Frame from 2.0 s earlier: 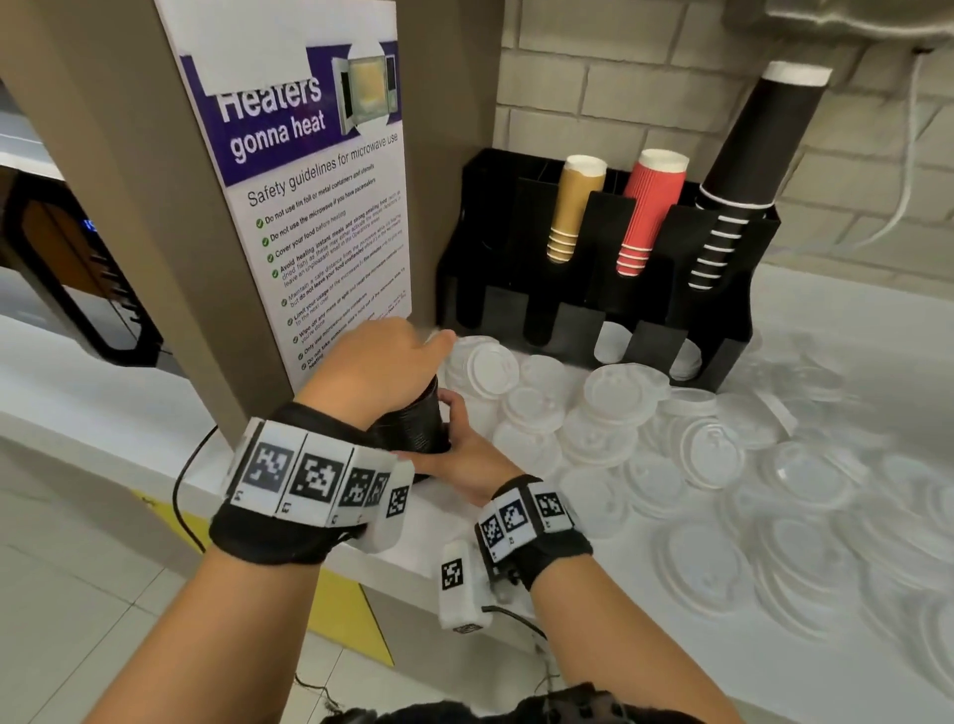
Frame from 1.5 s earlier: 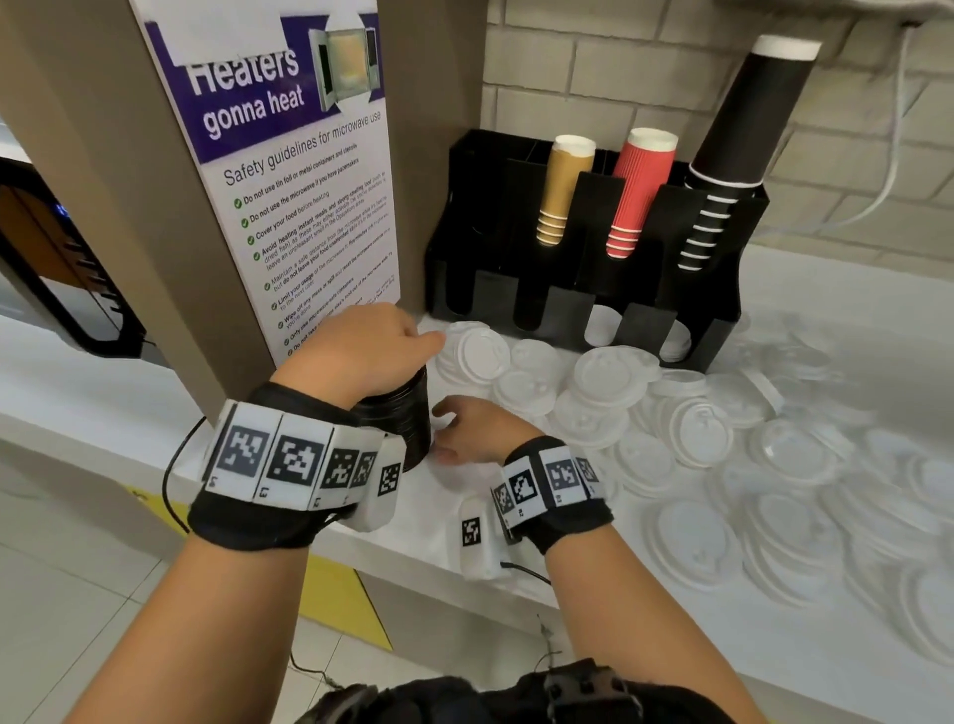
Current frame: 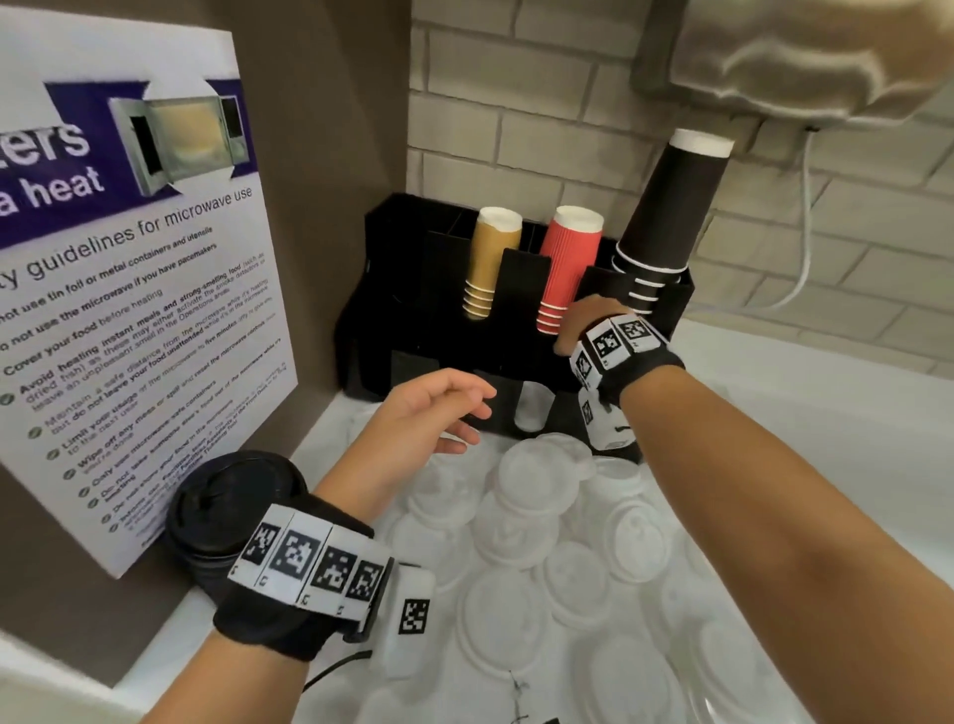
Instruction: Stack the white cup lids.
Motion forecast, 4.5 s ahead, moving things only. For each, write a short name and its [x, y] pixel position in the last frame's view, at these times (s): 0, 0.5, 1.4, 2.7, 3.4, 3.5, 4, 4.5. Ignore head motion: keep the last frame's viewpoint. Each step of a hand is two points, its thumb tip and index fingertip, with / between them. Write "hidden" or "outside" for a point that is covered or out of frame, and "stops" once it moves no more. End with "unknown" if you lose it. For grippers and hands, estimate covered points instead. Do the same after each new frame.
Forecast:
stack of white cup lids: [534, 406] [521, 383] [495, 335] [380, 397] [474, 456] [474, 460] [393, 412] [423, 422]
small white cup lid: hidden hidden hidden [506, 447] [534, 487] stops
left hand: [477, 388]/[503, 394] [466, 392]/[487, 394] [454, 337]/[433, 325] [356, 357]/[395, 344] [479, 407]/[512, 396] [484, 410]/[510, 405] [400, 384]/[415, 365] [437, 398]/[446, 376]
right hand: [566, 347]/[579, 340] [521, 405]/[535, 394] [526, 316]/[516, 314] [497, 482]/[493, 414] [471, 507]/[489, 415] [465, 510]/[485, 420] [571, 502]/[560, 483] [476, 547]/[488, 478]

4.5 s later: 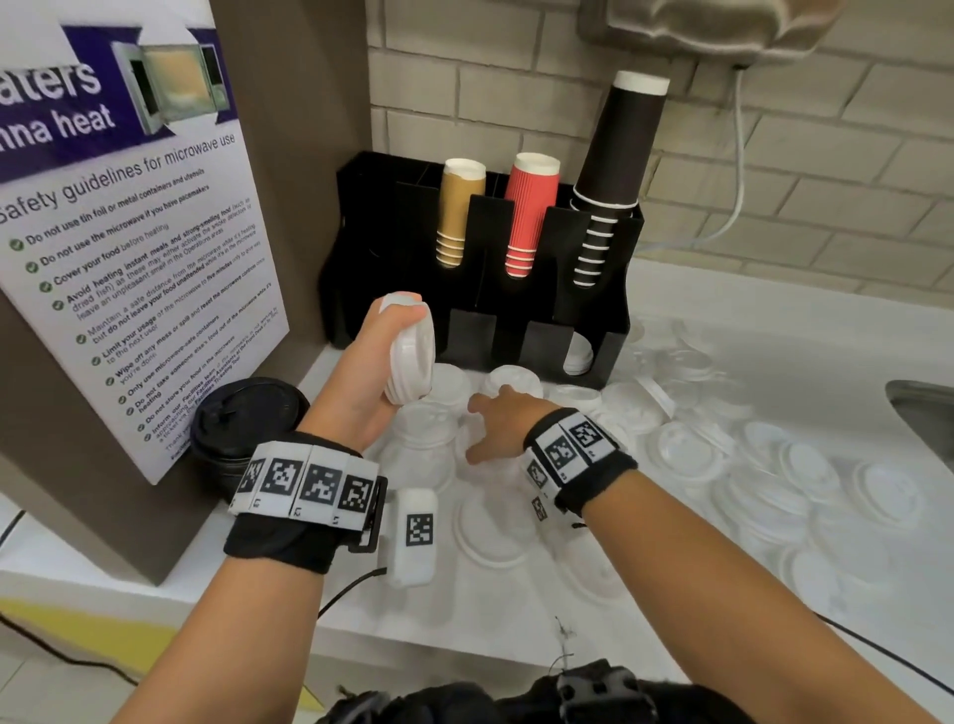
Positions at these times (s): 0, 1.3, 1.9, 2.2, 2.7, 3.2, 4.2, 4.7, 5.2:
stack of white cup lids: [408, 349] [393, 339] [410, 343] [433, 350] [430, 345] [380, 322] [334, 306] [415, 347] [373, 312]
white cup lid: [495, 527] [485, 523] [487, 381] [461, 342] hidden hidden hidden hidden hidden
white cup lid: hidden hidden hidden hidden hidden [506, 400] [418, 385] [436, 345] hidden
left hand: [419, 312]/[425, 298] [402, 298]/[403, 285] [405, 294]/[422, 284] [441, 298]/[469, 296] [423, 289]/[448, 286] [393, 290]/[393, 264] [339, 259]/[339, 248] [436, 302]/[431, 292] [371, 261]/[378, 255]
right hand: [464, 458]/[471, 404] [497, 558]/[465, 469] [483, 409]/[470, 335] [461, 373]/[458, 293] [441, 381]/[442, 297] [422, 340]/[419, 298] [419, 405]/[412, 346] [434, 371]/[439, 294] [466, 274]/[456, 238]

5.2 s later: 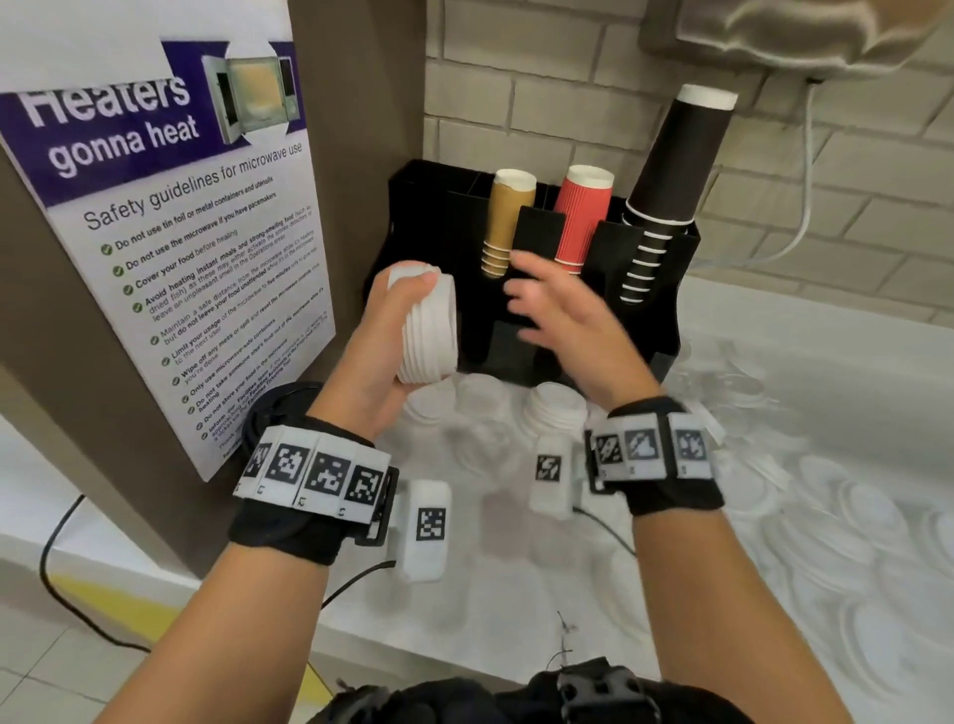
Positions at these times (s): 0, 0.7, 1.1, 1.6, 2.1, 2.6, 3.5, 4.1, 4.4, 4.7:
stack of white cup lids: [426, 324] [370, 299] [363, 295] [365, 300] [365, 296] [391, 297] [513, 388] [538, 385] [525, 374] [467, 337]
small white cup lid: [481, 396] [407, 387] [408, 382] [386, 384] hidden hidden hidden hidden hidden hidden
white cup lid: hidden hidden hidden hidden hidden [449, 381] [539, 384] hidden hidden hidden
left hand: [429, 274]/[434, 267] [361, 247]/[374, 247] [356, 243]/[367, 241] [354, 247]/[369, 248] [358, 244]/[370, 245] [385, 245]/[395, 245] [525, 341]/[541, 345] [540, 334]/[556, 344] [551, 331]/[536, 327] [474, 298]/[469, 289]
right hand: [521, 290]/[513, 252] [415, 428]/[414, 360] [480, 427]/[460, 375] [387, 424]/[403, 349] [429, 393]/[405, 313] [456, 382]/[450, 354] [549, 337]/[541, 342] [554, 381]/[557, 330] [536, 370]/[538, 321] [576, 350]/[588, 360]

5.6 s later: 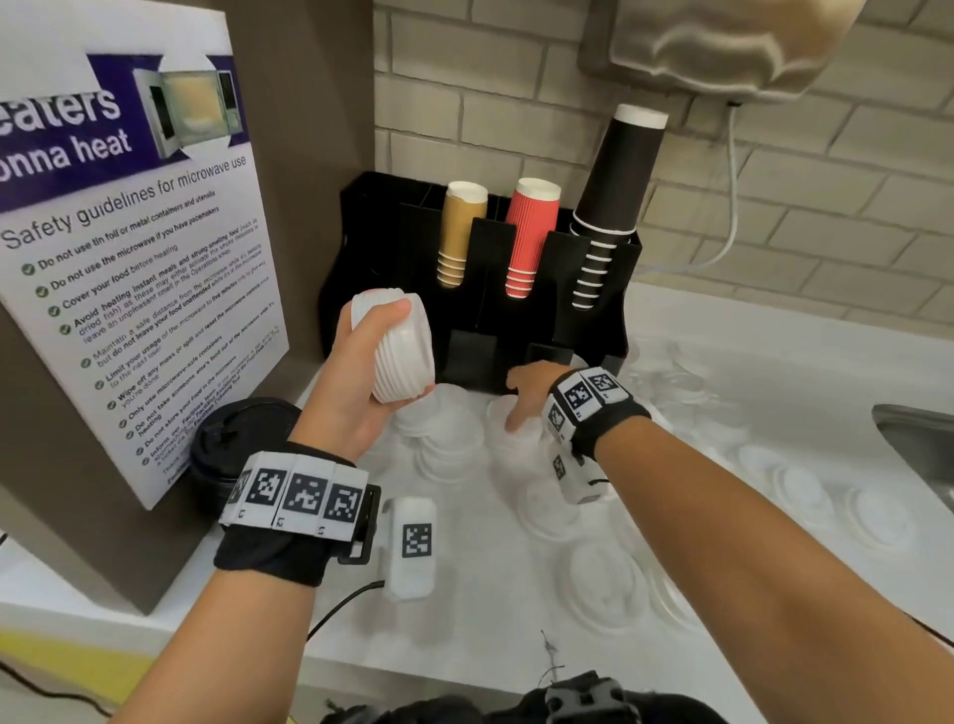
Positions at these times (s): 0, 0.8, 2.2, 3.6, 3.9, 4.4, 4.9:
stack of white cup lids: [398, 345] [404, 347] [479, 387] [428, 357] [412, 358] [433, 364] [459, 387]
white cup lid: hidden hidden hidden hidden [515, 455] [515, 455] [534, 406]
left hand: [404, 306]/[399, 297] [409, 308]/[402, 298] [505, 367]/[492, 341] [443, 330]/[426, 310] [429, 330]/[413, 313] [452, 336]/[434, 321] [476, 360]/[466, 348]
right hand: [506, 425]/[512, 393] [504, 450]/[488, 398] [497, 405]/[505, 339] [499, 469]/[504, 415] [583, 465]/[572, 401] [508, 449]/[528, 422] [527, 394]/[533, 369]

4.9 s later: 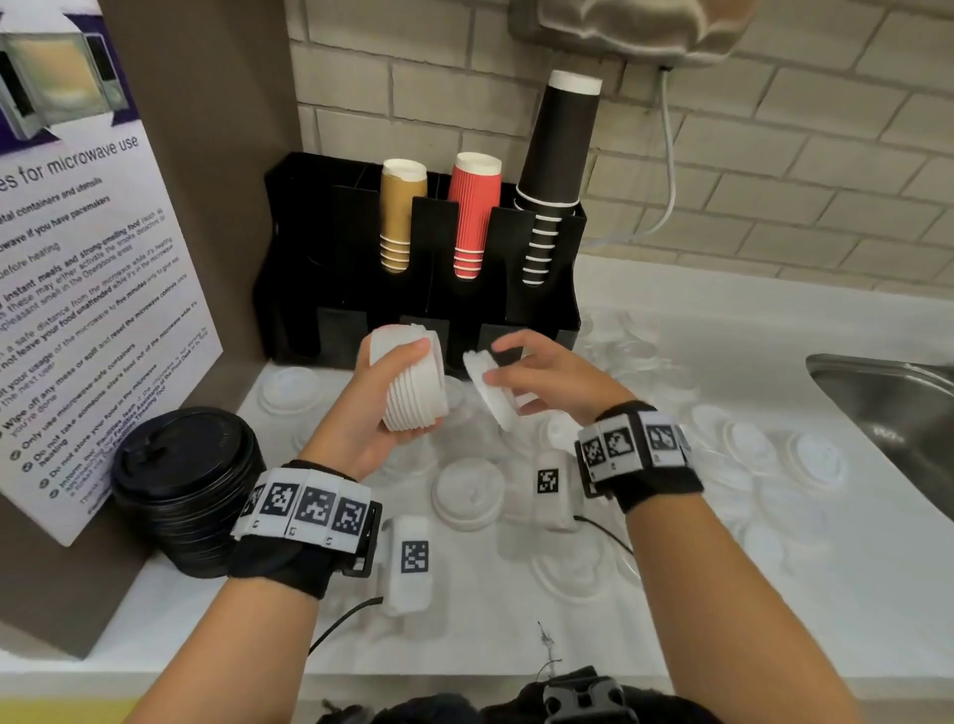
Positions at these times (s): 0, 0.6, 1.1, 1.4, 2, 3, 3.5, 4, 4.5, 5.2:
stack of white cup lids: [410, 376] [457, 386] [459, 378] [444, 369] [408, 365] [510, 401] [550, 404] [505, 370] [489, 381] [544, 403]
white cup lid: [572, 564] [572, 564] [572, 564] [572, 564] [572, 564] [572, 564] [572, 564] [573, 557] [567, 503] [563, 380]
left hand: [424, 346]/[414, 334] [472, 346]/[462, 341] [478, 343]/[464, 328] [472, 344]/[445, 319] [422, 340]/[405, 314] [527, 377]/[512, 347] [567, 382]/[557, 366] [486, 339]/[495, 336] [460, 338]/[483, 342] [515, 360]/[539, 349]
right hand: [481, 376]/[486, 351] [481, 389]/[482, 334] [483, 387]/[488, 331] [507, 337]/[492, 322] [519, 449]/[520, 401] [535, 430]/[549, 355] [567, 419]/[582, 369] [579, 593]/[566, 515] [578, 530]/[550, 464] [558, 397]/[558, 345]

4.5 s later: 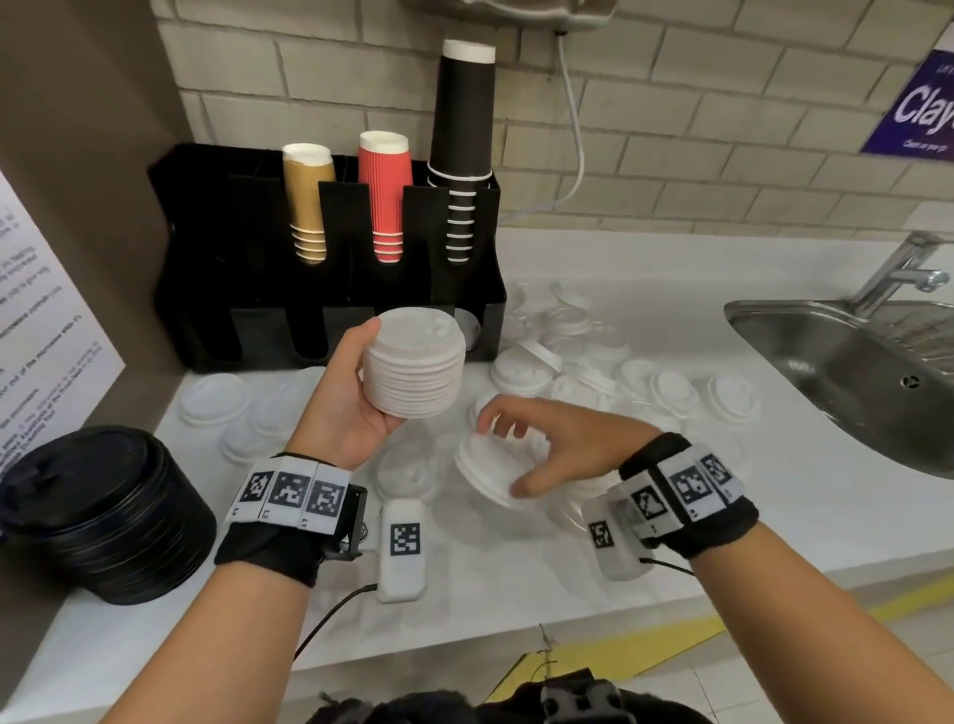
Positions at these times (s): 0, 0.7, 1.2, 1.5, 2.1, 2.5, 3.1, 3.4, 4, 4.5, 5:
stack of white cup lids: [413, 361] [465, 376] [463, 380] [421, 356] [420, 355] [437, 361] [490, 414] [502, 423] [510, 427] [498, 411] [464, 372]
white cup lid: [499, 469] [478, 349] hidden hidden hidden hidden hidden hidden hidden hidden hidden
white cup lid: hidden hidden hidden [587, 487] [586, 494] [585, 498] [518, 389] [524, 398] [531, 403] [519, 389] hidden
left hand: [375, 322]/[404, 323] [430, 336]/[457, 323] [444, 337]/[456, 334] [392, 322]/[409, 319] [391, 322]/[408, 318] [407, 325]/[427, 325] [477, 373]/[490, 364] [479, 383]/[498, 378] [486, 385]/[509, 382] [476, 366]/[501, 369] [431, 331]/[453, 330]
right hand: [513, 492]/[481, 434] [476, 368]/[471, 316] [483, 359]/[474, 316] [569, 437]/[576, 405] [490, 441]/[501, 368] [573, 536]/[575, 439] [526, 402]/[524, 360] [522, 413]/[521, 370] [531, 419]/[529, 378] [513, 402]/[512, 359] [539, 482]/[527, 417]

